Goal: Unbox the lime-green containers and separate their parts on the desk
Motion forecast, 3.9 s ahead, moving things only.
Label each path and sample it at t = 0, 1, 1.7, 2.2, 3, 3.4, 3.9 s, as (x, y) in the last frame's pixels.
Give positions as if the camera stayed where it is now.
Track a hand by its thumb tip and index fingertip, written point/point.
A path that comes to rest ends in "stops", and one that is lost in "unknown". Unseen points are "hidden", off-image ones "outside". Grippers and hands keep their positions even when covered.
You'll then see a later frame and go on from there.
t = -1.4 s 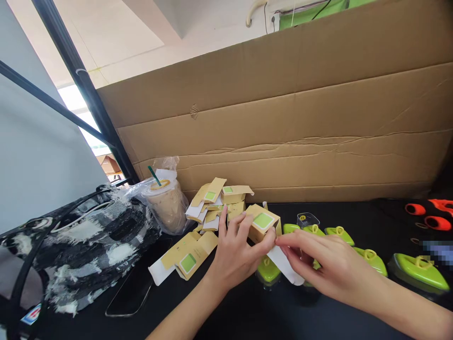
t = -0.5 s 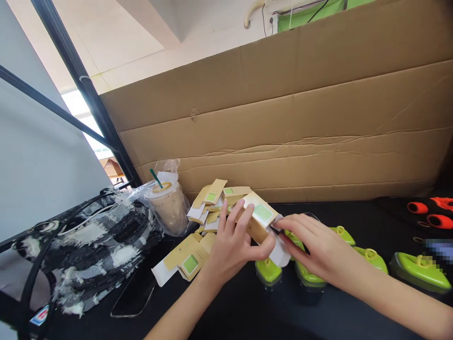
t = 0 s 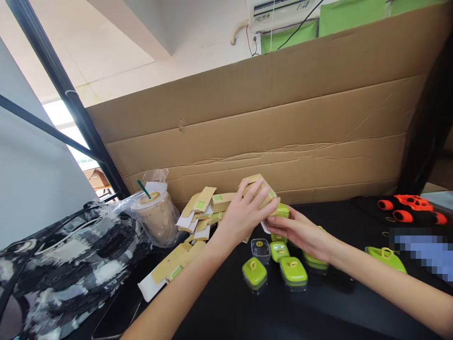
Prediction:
small tan cardboard box: (260, 193) (234, 223) (235, 234) (182, 289) (177, 279) stops
lime-green lid with loop: (254, 271) (254, 271) (254, 271) (254, 271) (254, 271) (252, 273) (234, 272)
lime-green lid with loop: (280, 211) hidden (309, 217) (314, 215) (319, 213) stops
clear plastic container base: (256, 285) (256, 285) (256, 285) (256, 285) (256, 285) (254, 286) (236, 285)
left hand: (261, 206)/(273, 199) (235, 234)/(237, 219) (228, 228)/(234, 221) (186, 260)/(184, 253) (257, 257)/(258, 238) (255, 297)/(260, 271) (234, 301)/(240, 264)
right hand: (267, 217)/(268, 210) (286, 214)/(281, 198) (266, 255)/(261, 238) (289, 238)/(280, 227) (310, 205)/(308, 201) (262, 261)/(260, 239) (259, 261)/(246, 243)

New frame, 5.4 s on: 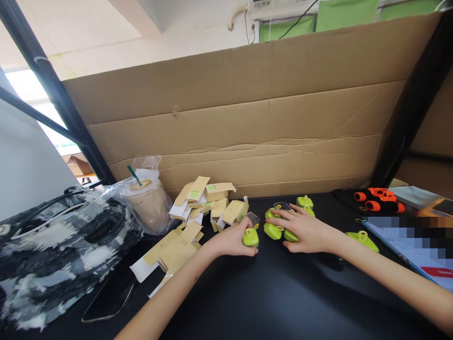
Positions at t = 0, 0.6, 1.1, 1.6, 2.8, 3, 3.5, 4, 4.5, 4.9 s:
lime-green lid with loop: (250, 237) (239, 244) (240, 245) (243, 246) (270, 253) (273, 247) (262, 252) (258, 234) (295, 228) (313, 258)
lime-green lid with loop: (273, 215) hidden hidden (277, 189) (320, 203) stops
clear plastic container base: (253, 219) (253, 219) (253, 219) (253, 219) (253, 219) (253, 219) (253, 219) (253, 219) (253, 219) (248, 206)
clear plastic container base: hidden hidden (243, 255) hidden (267, 265) (271, 261) (259, 264) (257, 244) (249, 238) (251, 217)
left hand: (256, 255)/(253, 232) (242, 264)/(245, 239) (255, 262)/(242, 243) (256, 253)/(247, 247) (274, 274)/(265, 242) (262, 253)/(277, 255) (273, 283)/(257, 246) (263, 249)/(251, 231) (251, 248)/(255, 228) (252, 231)/(252, 210)
right hand: (286, 244)/(267, 222) (258, 236)/(246, 215) (263, 243)/(262, 228) (283, 196)/(275, 186) (269, 238)/(273, 247) (274, 234)/(274, 242) (258, 241)/(259, 244) (256, 224)/(259, 230) (299, 217)/(296, 223) (309, 251)/(309, 256)

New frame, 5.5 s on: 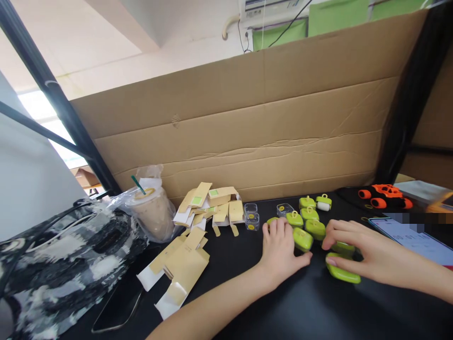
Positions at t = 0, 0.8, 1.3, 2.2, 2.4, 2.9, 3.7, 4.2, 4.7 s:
lime-green lid with loop: (343, 269) (341, 280) stops
lime-green lid with loop: (302, 238) (264, 248) (265, 257) (295, 198) (274, 199) (262, 206) stops
lime-green lid with loop: (294, 219) (294, 219) (294, 219) (294, 219) (294, 219) (294, 219) (276, 254) (279, 226) (300, 240)
clear plastic container base: (301, 248) (271, 261) (268, 269) (246, 233) (249, 234) (255, 234) (252, 232) stops
clear plastic container base: hidden hidden hidden (295, 231) (295, 231) (295, 231) (275, 266) (268, 260) (253, 249)
left hand: (313, 261)/(294, 234) (275, 267)/(267, 243) (277, 278)/(262, 252) (244, 243)/(251, 240) (247, 245)/(252, 237) (259, 247)/(256, 228) (287, 288)/(278, 242) (275, 279)/(269, 251) (258, 260)/(252, 240)
right hand: (325, 257)/(324, 255) (265, 237)/(265, 239) (265, 248)/(261, 247) (293, 189)/(298, 192) (272, 191)/(275, 193) (274, 209)/(278, 208) (275, 246)/(275, 250) (283, 217)/(281, 222) (299, 231)/(302, 241)

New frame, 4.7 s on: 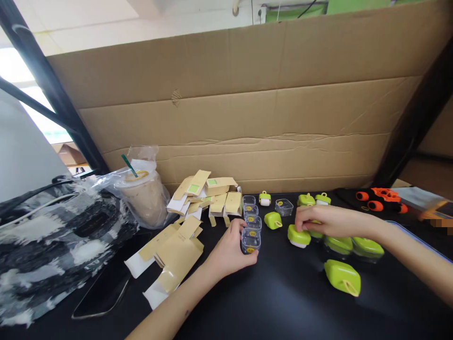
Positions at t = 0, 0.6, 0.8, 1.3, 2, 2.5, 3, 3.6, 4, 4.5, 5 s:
lime-green lid with loop: (314, 226) (313, 227) (314, 225) (272, 235) (310, 217) (305, 221) stops
lime-green lid with loop: (309, 211) (309, 211) (309, 211) hidden hidden (309, 212) (282, 232) (272, 264) (270, 250) (312, 189) (323, 210)
clear plastic container base: (249, 201) (248, 197) (248, 194) stops
clear plastic container base: (251, 211) (250, 205) (251, 200) stops
clear plastic container base: (253, 223) (253, 214) (255, 208) stops
clear plastic container base: (251, 241) (252, 230) (255, 222) (257, 217) stops
clear plastic container base: hidden (313, 238) (313, 236) (274, 248) (259, 236) (261, 236) (261, 234) stops
clear plastic container base: hidden hidden hidden hidden hidden hidden (279, 244) (272, 276) (267, 262) (252, 254) (263, 254)
left hand: (254, 252)/(250, 232) (256, 237)/(256, 219) (259, 230)/(256, 212) (271, 255)/(267, 230) (257, 252)/(253, 230) (258, 249)/(252, 226) (260, 232)/(258, 219) (278, 291)/(275, 251) (268, 273)/(259, 246) (251, 269)/(246, 251) (261, 272)/(264, 236)
right hand: (300, 226)/(302, 237) (311, 223)/(318, 226) (311, 217)/(318, 221) (272, 225)/(274, 228) (309, 213)/(311, 217) (300, 203)/(318, 208) (285, 218)/(287, 220) (273, 253)/(273, 258) (277, 244)/(275, 250) (315, 186)/(318, 188) (311, 195)/(314, 195)

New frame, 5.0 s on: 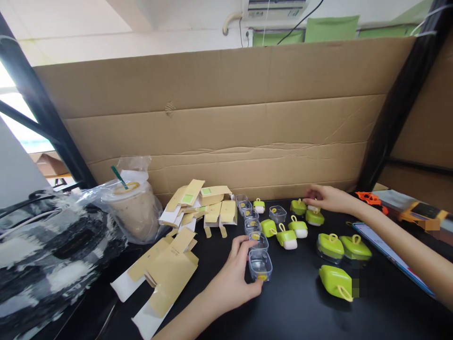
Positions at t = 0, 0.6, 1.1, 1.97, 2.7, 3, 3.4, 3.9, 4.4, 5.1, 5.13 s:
lime-green lid with loop: (298, 206) (280, 211) (267, 242) (258, 249) (261, 245) (276, 221) (294, 246) (309, 260) stops
lime-green lid with loop: (331, 245) (331, 245) (331, 245) (331, 245) (331, 245) (331, 245) (331, 245) (331, 245) (331, 245) (277, 249) (274, 248)
clear plastic container base: (297, 213) (278, 220) (264, 254) (254, 260) (258, 256) (261, 262) (235, 240) (241, 237) stops
clear plastic container base: (329, 258) (329, 258) (329, 258) (329, 258) (329, 258) (329, 258) (329, 258) (329, 258) (329, 258) (271, 263) (267, 264)
left hand: (259, 284)/(260, 245) (264, 243)/(253, 215) (276, 265)/(263, 238) (270, 271)/(255, 244) (271, 265)/(262, 236) (270, 269)/(258, 229) (240, 244)/(233, 228) (244, 246)/(238, 226) (242, 242)/(241, 225) (290, 280)/(274, 232) (291, 283)/(274, 233)
right hand: (302, 202)/(305, 202) (279, 198)/(282, 202) (269, 230)/(272, 236) (264, 231)/(269, 239) (266, 232)/(268, 242) (281, 211)/(281, 221) (290, 235)/(292, 241) (301, 210)/(301, 210) (301, 193)/(312, 199) (286, 268)/(266, 228) (281, 272)/(260, 228)

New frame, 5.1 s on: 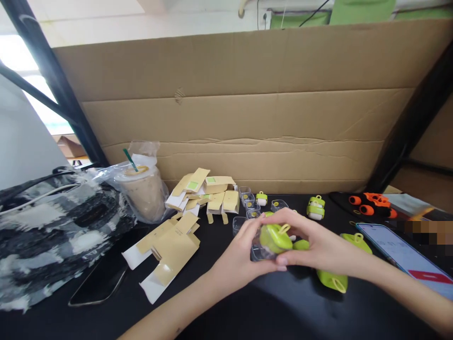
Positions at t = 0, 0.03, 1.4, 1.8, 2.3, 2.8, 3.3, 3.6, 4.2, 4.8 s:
lime-green lid with loop: (333, 280) (333, 280) (333, 280) (333, 280) (333, 280) (333, 280) (333, 280) (333, 280) (333, 280) (317, 233)
lime-green lid with loop: (275, 237) (272, 236) (324, 230) (322, 228) (322, 228) (322, 228) (322, 228) (322, 228) (322, 228) hidden
lime-green lid with loop: (356, 243) (356, 243) (356, 243) (356, 241) (317, 235) (319, 208) (354, 251) (344, 245) (344, 251) hidden
clear plastic container base: (268, 248) (264, 248) (239, 238) (242, 232) stops
clear plastic container base: (353, 255) (353, 255) (353, 255) (352, 253) (311, 248) (261, 240) (219, 266) (223, 260) (240, 256) hidden
left hand: (285, 265)/(273, 221) (285, 267)/(273, 222) (238, 250)/(229, 226) (240, 242)/(225, 213) (285, 264)/(276, 224) (264, 257)/(257, 234) (238, 286)/(233, 256) (226, 282)/(225, 241) (247, 272)/(241, 245) (266, 230)/(271, 238)
right hand: (282, 254)/(266, 217) (276, 256)/(260, 215) (320, 222)/(320, 226) (353, 243)/(341, 233) (315, 231)/(302, 227) (323, 204)/(313, 202) (349, 243)/(342, 244) (343, 245)/(332, 235) (329, 270)/(320, 244) (325, 244)/(306, 215)

